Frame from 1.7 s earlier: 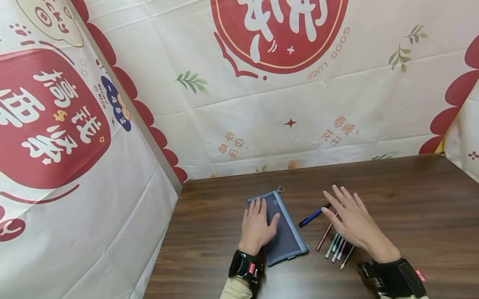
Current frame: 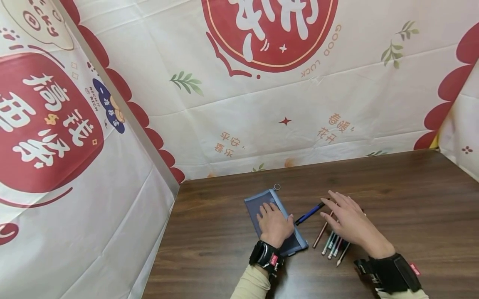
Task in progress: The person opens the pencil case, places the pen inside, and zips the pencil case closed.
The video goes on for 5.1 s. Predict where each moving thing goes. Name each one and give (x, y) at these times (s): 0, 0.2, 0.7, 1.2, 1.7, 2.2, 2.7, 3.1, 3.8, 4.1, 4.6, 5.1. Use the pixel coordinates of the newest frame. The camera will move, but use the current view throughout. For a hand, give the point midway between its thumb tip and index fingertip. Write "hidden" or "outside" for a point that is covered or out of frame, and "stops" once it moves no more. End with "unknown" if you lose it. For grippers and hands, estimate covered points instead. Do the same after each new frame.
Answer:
blue mesh pencil case: (277, 223) (277, 223) (276, 221) (273, 220) (271, 220) (270, 219) (270, 218) (270, 217) (272, 216) stops
left hand: (288, 209) (289, 209) (291, 208) (286, 208) (280, 207) (279, 203) (278, 201) (278, 200) (279, 199) stops

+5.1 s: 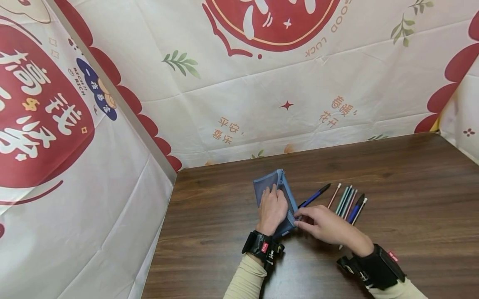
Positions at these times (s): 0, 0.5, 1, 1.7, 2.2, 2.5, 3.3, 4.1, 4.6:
right hand: (300, 222) (300, 225) (302, 228) (303, 228) (304, 229) (302, 227) (322, 199) stops

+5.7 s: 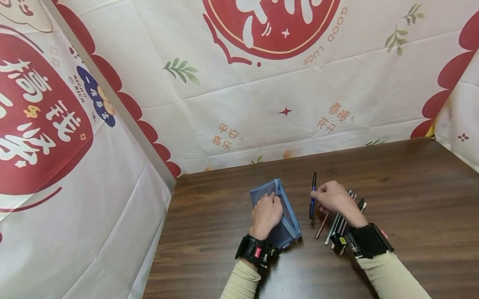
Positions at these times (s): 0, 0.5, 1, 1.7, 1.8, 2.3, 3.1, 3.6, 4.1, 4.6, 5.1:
blue and black pen: (314, 195) (312, 195) (307, 197) (298, 199) (297, 199) (292, 202) (287, 205) (285, 208) hidden hidden hidden
right hand: (321, 199) (319, 199) (315, 200) (306, 202) (304, 202) (301, 205) (297, 211) (296, 213) (301, 207) (315, 200) (329, 199)

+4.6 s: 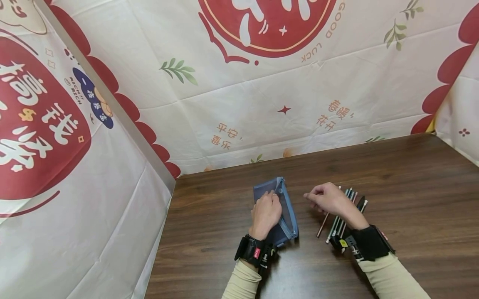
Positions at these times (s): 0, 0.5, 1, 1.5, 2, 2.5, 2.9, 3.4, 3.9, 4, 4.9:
pink striped pencil: (328, 215) (328, 215) (328, 215) (328, 215) (328, 215) (328, 210) (327, 210) (325, 210) (326, 210) (326, 210) (321, 196)
right hand: (315, 199) (329, 198) (339, 200) (342, 204) (343, 205) (341, 206) (338, 207) (337, 207) (336, 207) (335, 206) (332, 194)

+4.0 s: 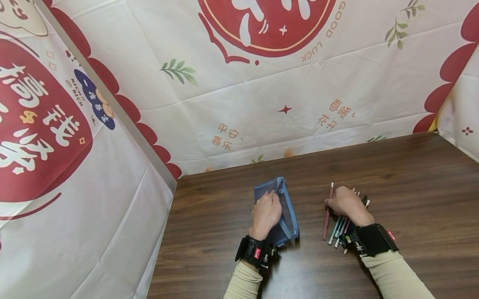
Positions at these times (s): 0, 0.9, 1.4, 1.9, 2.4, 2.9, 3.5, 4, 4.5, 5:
pink striped pencil: (329, 211) (323, 197) (319, 192) (313, 193) (305, 193) (298, 197) (295, 201) (291, 207) stops
right hand: (337, 207) (334, 194) (330, 189) (323, 190) (314, 191) (307, 195) (303, 201) (301, 207) stops

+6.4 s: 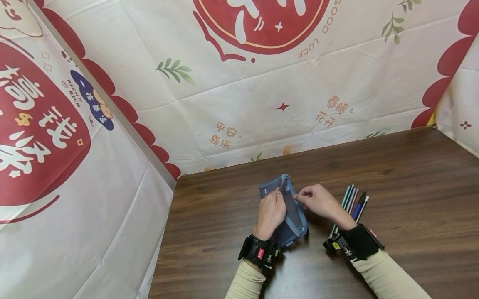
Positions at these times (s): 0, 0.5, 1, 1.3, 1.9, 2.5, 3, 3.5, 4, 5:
dark striped pencil: (357, 220) (357, 220) (357, 220) (357, 220) (357, 220) (357, 220) (350, 221) (346, 220) (348, 219) (339, 206)
right hand: (304, 199) (308, 194) (322, 195) (339, 199) (366, 209) (377, 213) (370, 212) (365, 212) (365, 210) (356, 199)

